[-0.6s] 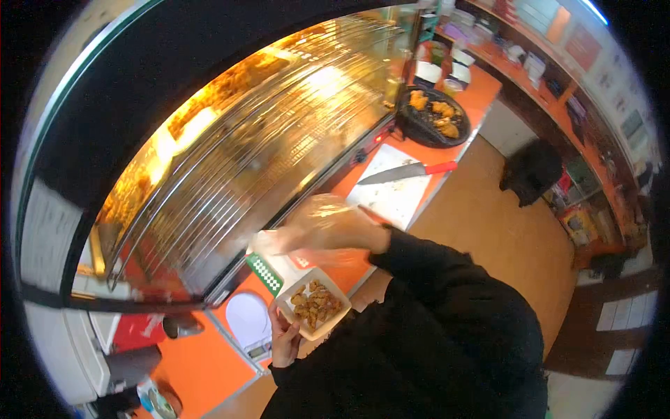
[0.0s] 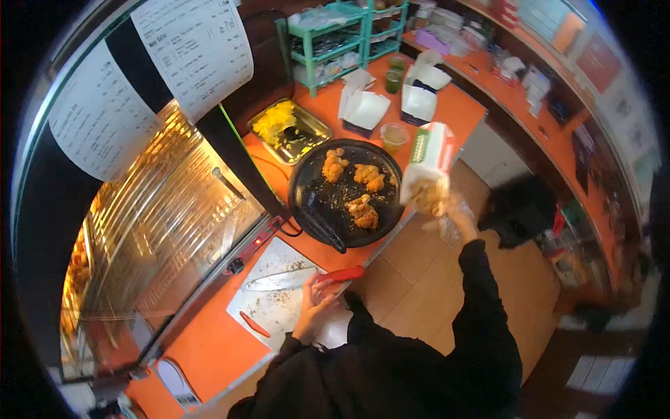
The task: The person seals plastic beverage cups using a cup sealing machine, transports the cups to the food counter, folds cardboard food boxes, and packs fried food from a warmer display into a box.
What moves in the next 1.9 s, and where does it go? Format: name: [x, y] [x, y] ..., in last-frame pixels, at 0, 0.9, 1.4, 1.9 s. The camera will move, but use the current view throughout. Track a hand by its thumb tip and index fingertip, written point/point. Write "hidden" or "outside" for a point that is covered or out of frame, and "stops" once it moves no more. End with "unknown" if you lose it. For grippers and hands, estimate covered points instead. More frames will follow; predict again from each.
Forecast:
left hand: [332, 297]/[315, 272] outside unknown
right hand: [442, 221]/[446, 223] outside/[220, 418] outside outside/[111, 416]

